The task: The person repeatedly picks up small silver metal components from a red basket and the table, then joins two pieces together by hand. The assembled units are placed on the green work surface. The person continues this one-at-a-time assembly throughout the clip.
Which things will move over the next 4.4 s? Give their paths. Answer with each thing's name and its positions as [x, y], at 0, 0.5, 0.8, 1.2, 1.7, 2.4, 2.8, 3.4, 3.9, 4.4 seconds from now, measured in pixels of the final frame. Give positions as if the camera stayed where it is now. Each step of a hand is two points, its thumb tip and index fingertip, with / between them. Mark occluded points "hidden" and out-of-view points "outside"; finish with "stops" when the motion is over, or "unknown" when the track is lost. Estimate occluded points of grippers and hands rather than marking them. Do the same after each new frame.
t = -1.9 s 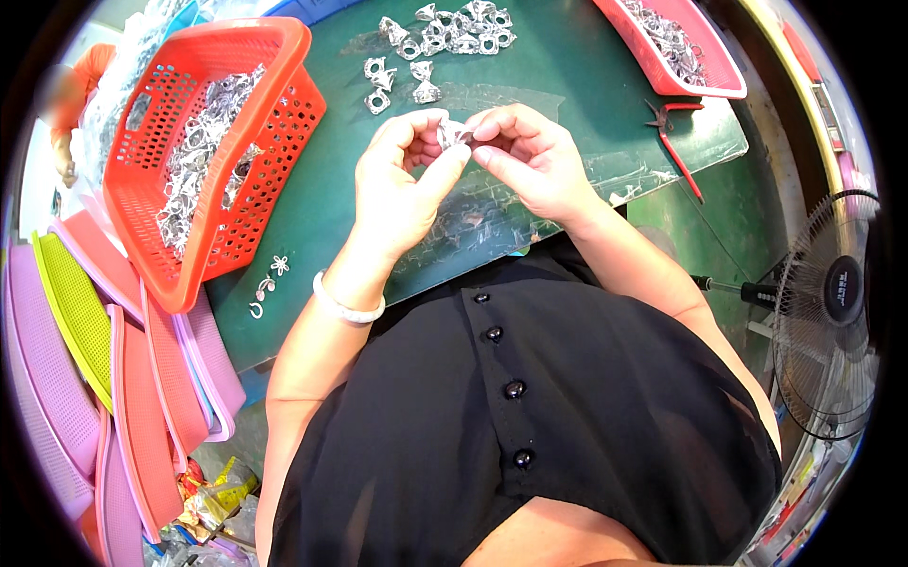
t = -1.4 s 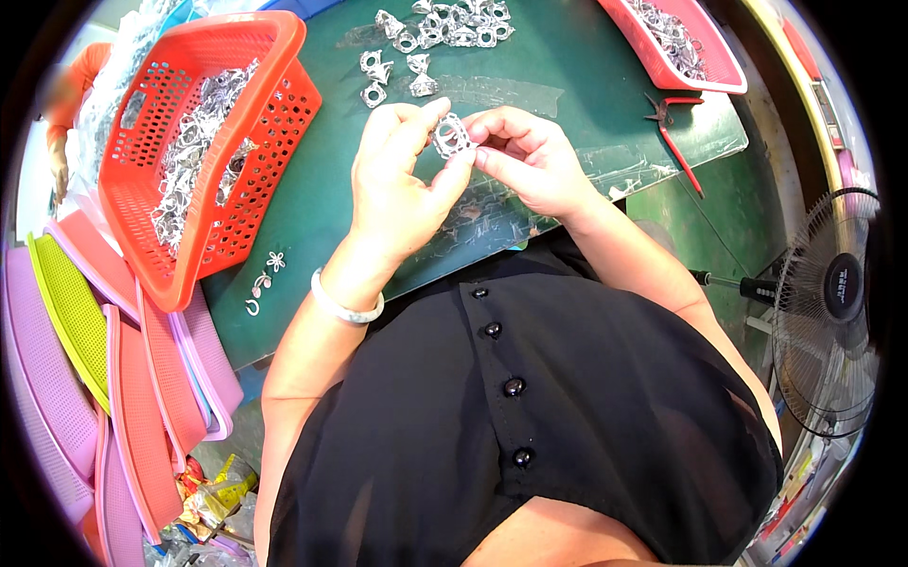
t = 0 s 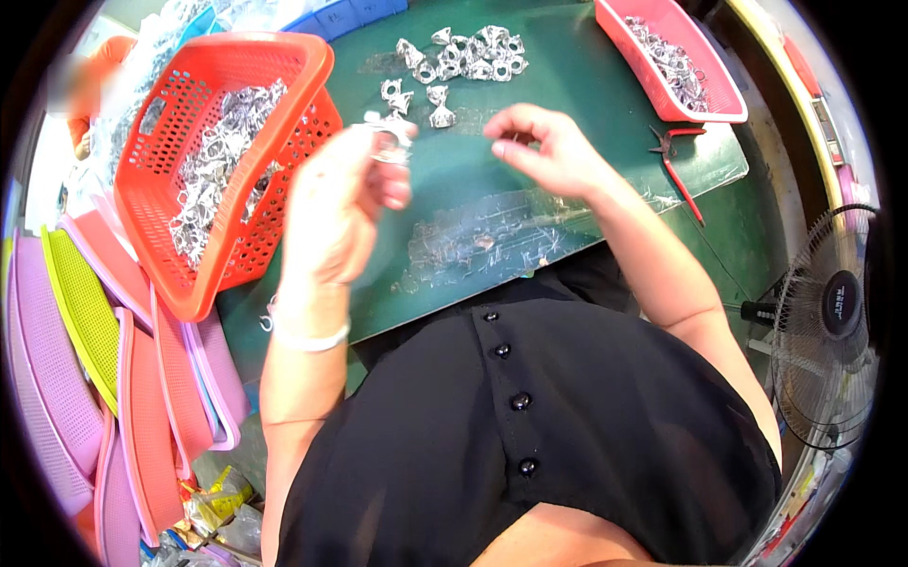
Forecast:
pile of silver metal rings: [461, 62] [444, 67] [450, 69] [449, 77] [464, 131] [448, 148] [452, 143] [475, 134] stops
silver square-topped metal ring: hidden hidden hidden hidden hidden hidden hidden [461, 103] [481, 126] [489, 141]
left hand: [352, 127]/[393, 128] [425, 135]/[409, 98] [441, 58]/[416, 40] [434, 64]/[424, 60] [456, 125]/[449, 109] [420, 122]/[423, 111] [424, 129]/[409, 109] [444, 115]/[448, 104] [462, 139]/[482, 124] [474, 171]/[491, 153]
right hand: [498, 145]/[491, 131] [456, 42]/[458, 17] [451, 61]/[442, 38] [451, 79]/[439, 54] [471, 127]/[457, 105] [477, 132]/[470, 115] [491, 138]/[484, 117] [494, 140]/[487, 111] [489, 153]/[490, 109] [508, 158]/[503, 119]

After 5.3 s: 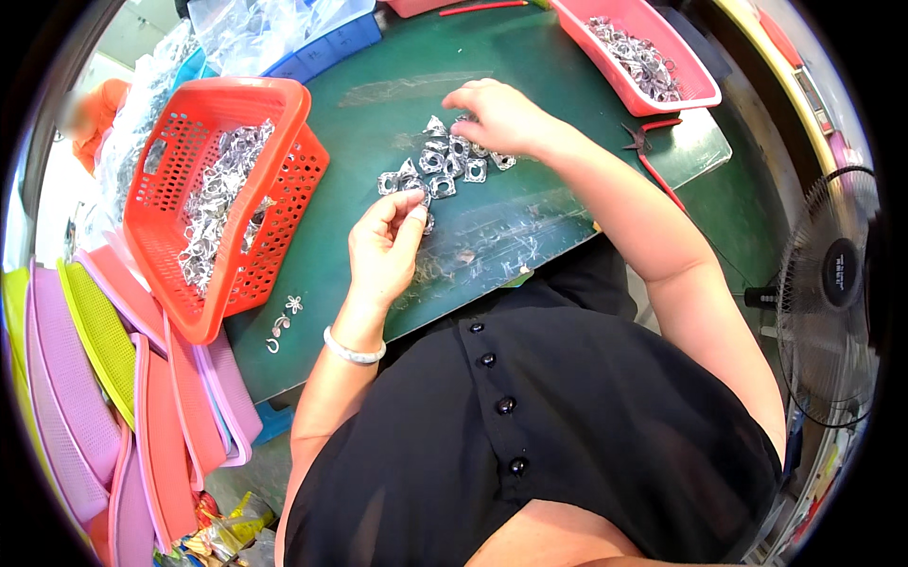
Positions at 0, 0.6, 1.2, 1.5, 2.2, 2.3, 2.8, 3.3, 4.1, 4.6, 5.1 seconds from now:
silver square-topped metal ring: hidden [434, 130] [448, 174] [453, 168] [447, 176] [448, 177] [456, 192] [456, 199] [459, 205] stops
left hand: [421, 210]/[422, 196] [421, 198]/[417, 178] [427, 175]/[438, 164] [426, 169]/[443, 161] [421, 179]/[441, 164] [422, 181]/[442, 167] [432, 194]/[446, 185] [439, 206]/[443, 197] [447, 214]/[448, 198] [453, 219]/[452, 201] [441, 213]/[452, 212]
right hand: [460, 127]/[451, 103] [437, 139]/[423, 116] [459, 192]/[432, 160] [463, 190]/[446, 132] [472, 195]/[445, 140] [472, 196]/[445, 140] [475, 209]/[454, 158] [475, 214]/[454, 164] [485, 218]/[460, 173] stops

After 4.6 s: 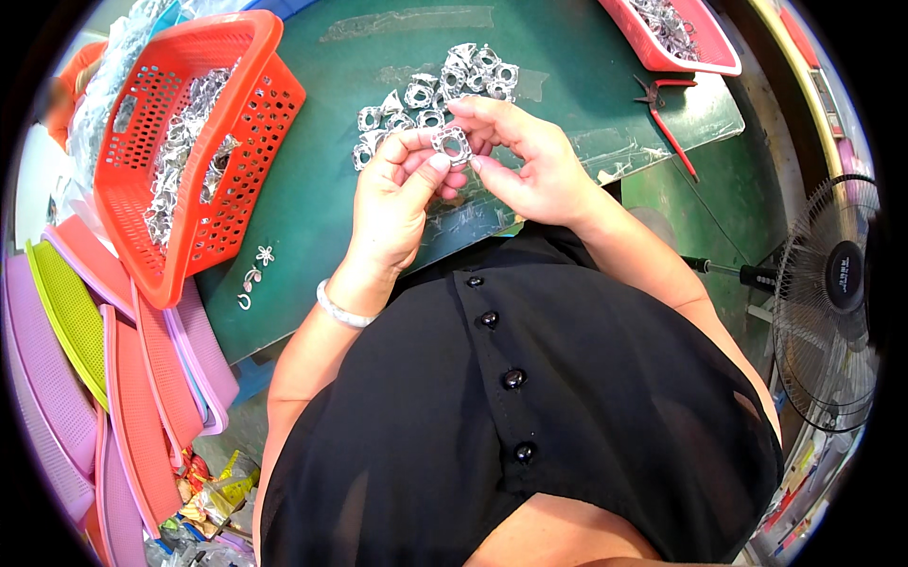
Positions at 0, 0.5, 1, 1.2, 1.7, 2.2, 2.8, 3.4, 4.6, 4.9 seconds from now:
silver square-topped metal ring: [451, 146] [450, 145] [456, 152] [457, 154] [460, 157] [463, 158] [463, 160] [462, 165] stops
left hand: [442, 157]/[442, 138] [428, 150]/[441, 150] [430, 152]/[453, 162] [430, 152]/[455, 164] [435, 154]/[458, 166] [438, 155]/[462, 173] [450, 163]/[459, 165] [454, 171]/[460, 168] [465, 176]/[469, 173] [462, 176]/[468, 170]
right hand: [479, 159]/[456, 108] [477, 154]/[457, 109] [477, 154]/[457, 135] [477, 154]/[457, 138] [477, 155]/[456, 140] [479, 155]/[460, 143] [486, 160]/[465, 132] [495, 159]/[477, 122] [500, 163]/[481, 128] [496, 163]/[482, 131]

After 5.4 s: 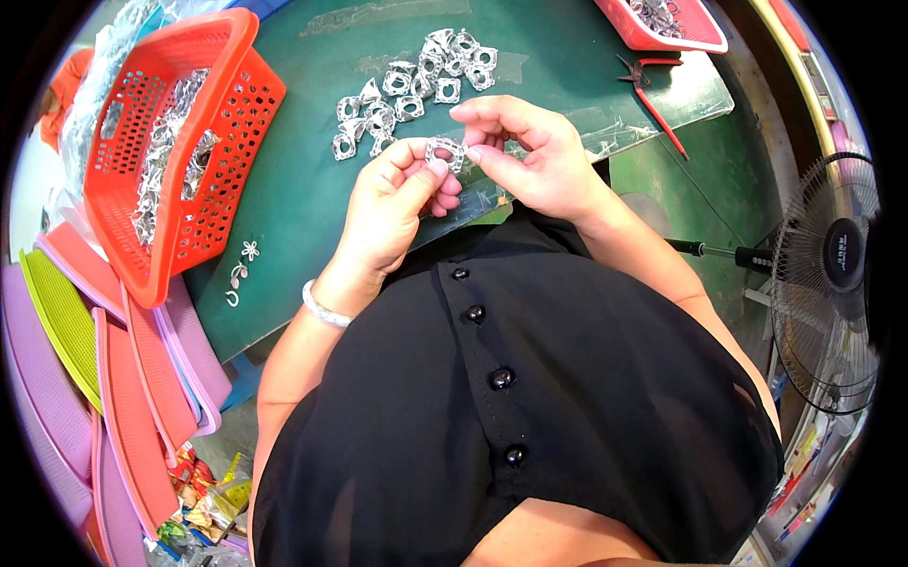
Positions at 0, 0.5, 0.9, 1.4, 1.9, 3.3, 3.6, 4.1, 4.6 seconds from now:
left hand: [441, 160]/[450, 156] [447, 165]/[454, 169] [450, 167]/[456, 170] [448, 168]/[454, 173] [448, 168]/[456, 173] [444, 171]/[438, 135] [455, 176]/[446, 136] [447, 168]/[448, 147] [444, 163]/[448, 148]

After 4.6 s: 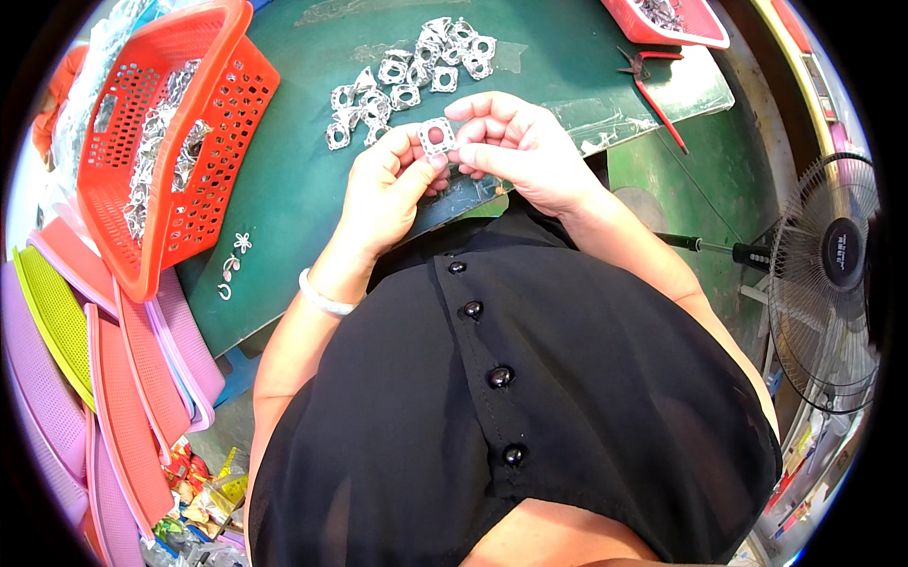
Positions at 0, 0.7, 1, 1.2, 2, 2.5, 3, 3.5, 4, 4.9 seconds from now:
left hand: [440, 153]/[444, 138] [433, 152]/[441, 157] [434, 153]/[443, 155] [436, 153]/[445, 153] [434, 148]/[441, 134] [434, 145]/[441, 130] [434, 150]/[440, 135] [441, 152]/[444, 159] [442, 154]/[442, 166] [440, 154]/[439, 169]

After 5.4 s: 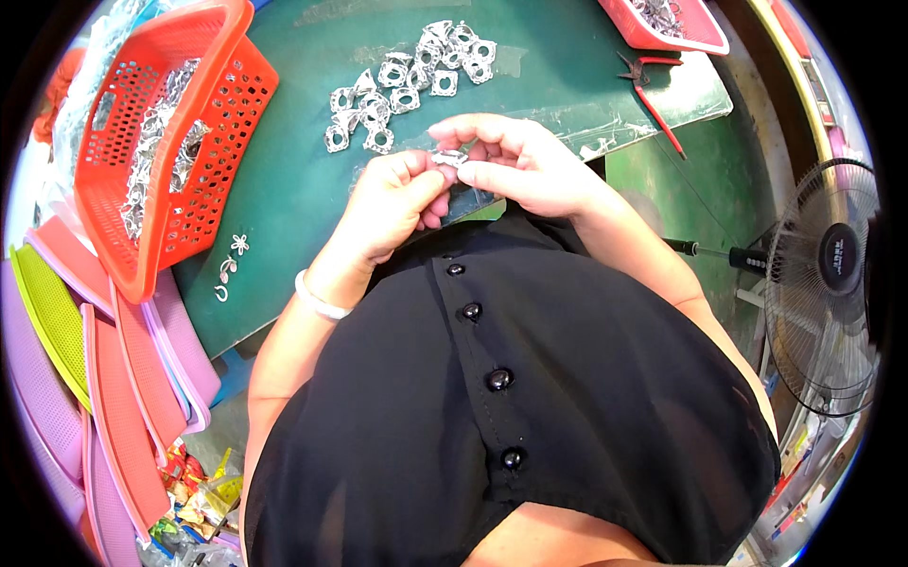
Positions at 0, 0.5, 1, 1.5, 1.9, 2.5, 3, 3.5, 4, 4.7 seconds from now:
silver square-topped metal ring: [450, 159] outside hidden hidden hidden hidden hidden hidden hidden hidden
silver square-topped metal ring: [478, 71] [478, 71] [478, 71] [445, 108] [411, 143] [408, 146] [405, 148] [377, 140] [375, 161] [379, 166]
silver square-topped metal ring: [444, 82] [444, 82] [444, 82] [444, 82] [444, 82] [444, 82] [444, 82] [443, 83] [447, 82] [415, 126]
left hand: [449, 167]/[452, 185] [410, 158]/[417, 156] [391, 166]/[393, 157] [418, 157]/[407, 131] [422, 162]/[405, 116] [418, 172]/[379, 101] [414, 173]/[380, 105] [361, 142]/[396, 132] [366, 163]/[400, 139] [432, 153]/[410, 115]
right hand: [465, 171]/[440, 143] outside [513, 33]/[503, 8] [460, 131]/[457, 117] [447, 171]/[432, 156] [460, 118]/[453, 94] [457, 105]/[449, 76] [461, 99]/[457, 84] [459, 91]/[461, 76] [433, 125]/[428, 119]

